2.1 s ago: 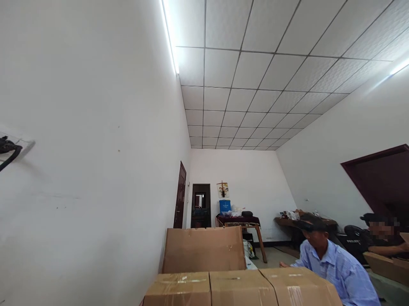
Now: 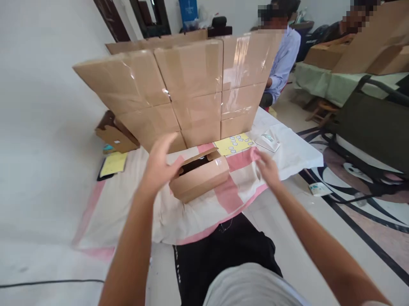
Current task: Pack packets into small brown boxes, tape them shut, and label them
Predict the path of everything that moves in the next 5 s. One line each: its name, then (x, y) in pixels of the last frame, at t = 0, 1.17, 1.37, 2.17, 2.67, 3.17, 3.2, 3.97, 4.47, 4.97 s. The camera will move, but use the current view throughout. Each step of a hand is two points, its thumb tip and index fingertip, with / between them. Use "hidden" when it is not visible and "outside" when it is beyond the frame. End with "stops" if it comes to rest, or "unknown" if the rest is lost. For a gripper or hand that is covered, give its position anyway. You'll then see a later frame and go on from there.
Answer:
small brown cardboard box: (200, 176) (206, 159) stops
strip of clear tape: hidden hidden hidden hidden hidden hidden hidden (284, 146) (322, 166) (323, 166)
left hand: (193, 159)/(188, 141) (270, 135)/(266, 131) (270, 135)/(266, 132) (279, 144)/(276, 128) stops
right hand: (250, 165)/(246, 166) (281, 143)/(280, 140) (284, 140)/(282, 145) unknown

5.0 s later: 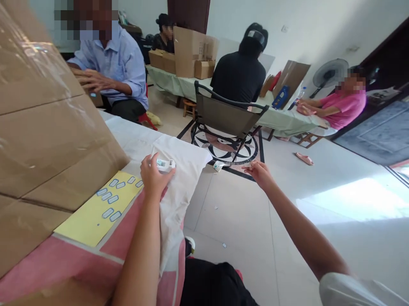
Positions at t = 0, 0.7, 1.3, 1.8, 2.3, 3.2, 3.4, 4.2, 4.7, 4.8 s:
small white tape dispenser: (165, 166) (165, 167) (156, 181) (152, 180) (152, 180) (148, 179) (149, 179) (152, 182) (149, 181) (148, 181)
strip of clear tape: (214, 167) (215, 179) (214, 210) (211, 219) (221, 230) (169, 191) (171, 193) stops
left hand: (172, 169)/(159, 154) (172, 171)/(162, 156) (158, 186)/(155, 170) (166, 191)/(155, 190) (177, 187)/(182, 189) (173, 191)/(180, 192) (172, 190)/(179, 190) (182, 197)/(186, 199) (183, 196)/(188, 200) (183, 196)/(189, 200)
right hand: (250, 163)/(253, 168) (251, 179)/(259, 187) (252, 217)/(260, 230) (253, 239)/(258, 251) (247, 237)/(254, 251) (160, 184)/(157, 181) stops

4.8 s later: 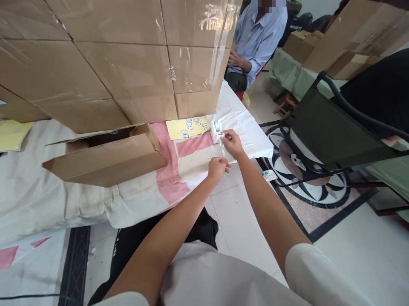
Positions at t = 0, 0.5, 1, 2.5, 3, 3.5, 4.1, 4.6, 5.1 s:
strip of clear tape: (223, 150) (223, 153) (221, 156) (229, 161) (147, 166) (65, 216) (35, 226) (47, 208) outside
left hand: (228, 156)/(229, 163) (229, 159)/(229, 164) (226, 167)/(227, 171) (229, 172)/(232, 178) (134, 197)/(146, 207) (88, 207)/(112, 207) (90, 232)/(111, 205) (103, 217)/(116, 220) outside
right hand: (222, 138)/(221, 136) (222, 139)/(221, 135) (222, 138)/(221, 135) (239, 137)/(236, 143) (162, 140)/(156, 137) (29, 190)/(22, 194) outside unknown

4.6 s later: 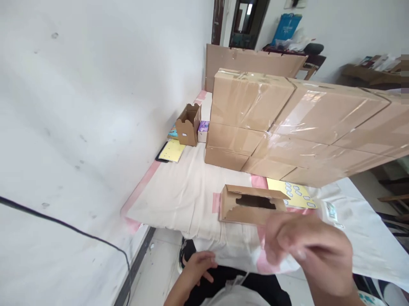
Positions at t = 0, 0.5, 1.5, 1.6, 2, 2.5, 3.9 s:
small brown cardboard box: (254, 206) (254, 206) (254, 206) (254, 206) (254, 206) (256, 204) (281, 197)
strip of clear tape: (242, 259) (220, 204) (269, 204) (263, 197) (251, 204) (248, 206) (249, 194)
left hand: (217, 256)/(215, 259) (223, 216)/(224, 211) (258, 247)/(266, 252) (258, 246)/(266, 252) (254, 238)/(260, 241) (252, 231)/(254, 235) (235, 224)/(233, 235)
right hand: (291, 252)/(284, 250) (214, 193)/(210, 183) (281, 164)/(278, 159) (269, 164)/(267, 159) (244, 178)/(244, 173) (246, 187)/(240, 187) (271, 201)/(253, 165)

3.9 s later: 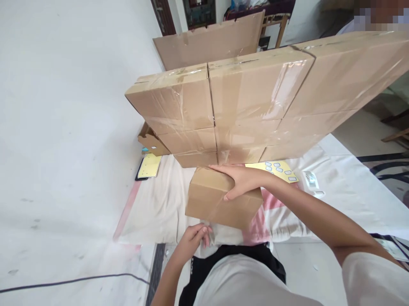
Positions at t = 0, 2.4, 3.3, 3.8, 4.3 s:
small brown cardboard box: (224, 198) (236, 212) (231, 230) (367, 247) (364, 176)
left hand: (208, 226)/(212, 234) (215, 208)/(219, 201) unknown
right hand: (226, 200)/(209, 164) (252, 200)/(234, 201) (262, 261)/(241, 228) (398, 267)/(404, 231) (385, 167)/outside

